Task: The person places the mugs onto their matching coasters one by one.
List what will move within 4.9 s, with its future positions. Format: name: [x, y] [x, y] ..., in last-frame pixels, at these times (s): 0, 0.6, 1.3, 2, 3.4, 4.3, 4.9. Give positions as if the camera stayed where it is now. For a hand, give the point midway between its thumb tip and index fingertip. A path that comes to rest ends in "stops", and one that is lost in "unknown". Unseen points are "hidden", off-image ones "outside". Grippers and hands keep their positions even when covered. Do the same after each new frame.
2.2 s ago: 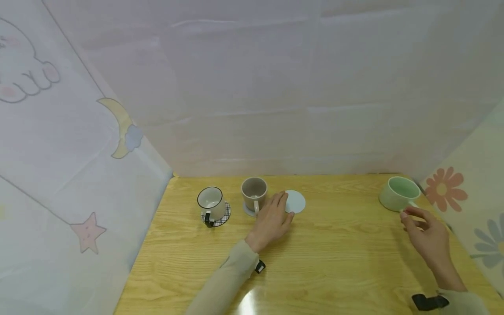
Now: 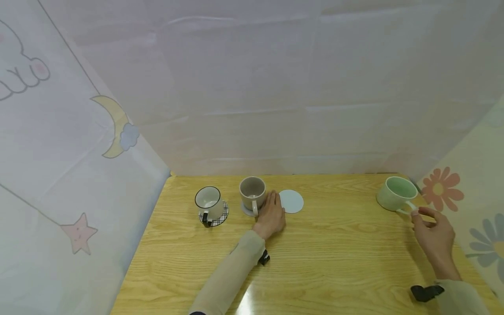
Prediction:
right hand: [421, 212] [421, 210] [419, 210] [412, 210] [403, 210] [400, 207] [396, 208]

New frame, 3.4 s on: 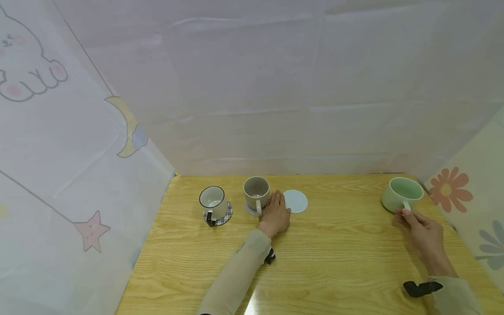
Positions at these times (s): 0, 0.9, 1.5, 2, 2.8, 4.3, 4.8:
light green mug: [403, 194] [400, 191] [397, 191] [392, 190] [384, 190] [368, 192] [364, 191]
right hand: [409, 210] [406, 207] [402, 209] [397, 208] [388, 209] [372, 213] [368, 213]

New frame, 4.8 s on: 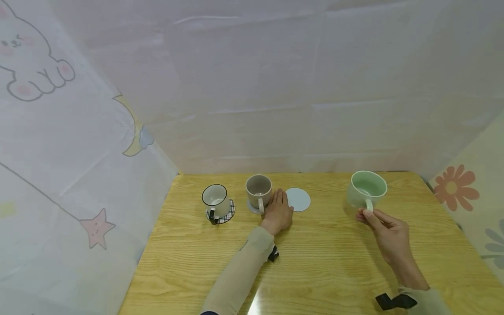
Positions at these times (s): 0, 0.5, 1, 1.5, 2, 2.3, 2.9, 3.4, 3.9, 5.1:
light green mug: [367, 190] [364, 190] [358, 190] [353, 190] [348, 189] [343, 189] [337, 188] [333, 188] [331, 187] [325, 185]
right hand: [370, 212] [366, 212] [361, 213] [355, 213] [349, 212] [346, 212] [343, 211] [339, 209] [336, 207] [331, 205]

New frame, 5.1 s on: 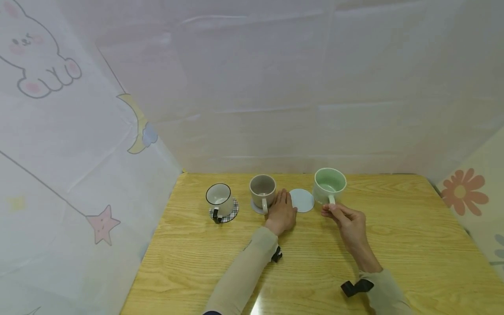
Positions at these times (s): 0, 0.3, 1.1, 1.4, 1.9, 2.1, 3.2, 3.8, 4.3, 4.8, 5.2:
light green mug: [329, 186] [327, 185] [322, 184] [319, 184] [317, 184] [316, 183] [309, 186] [307, 188] stops
right hand: [335, 207] [333, 205] [327, 205] [325, 205] [322, 204] [321, 203] [315, 205] [312, 206] stops

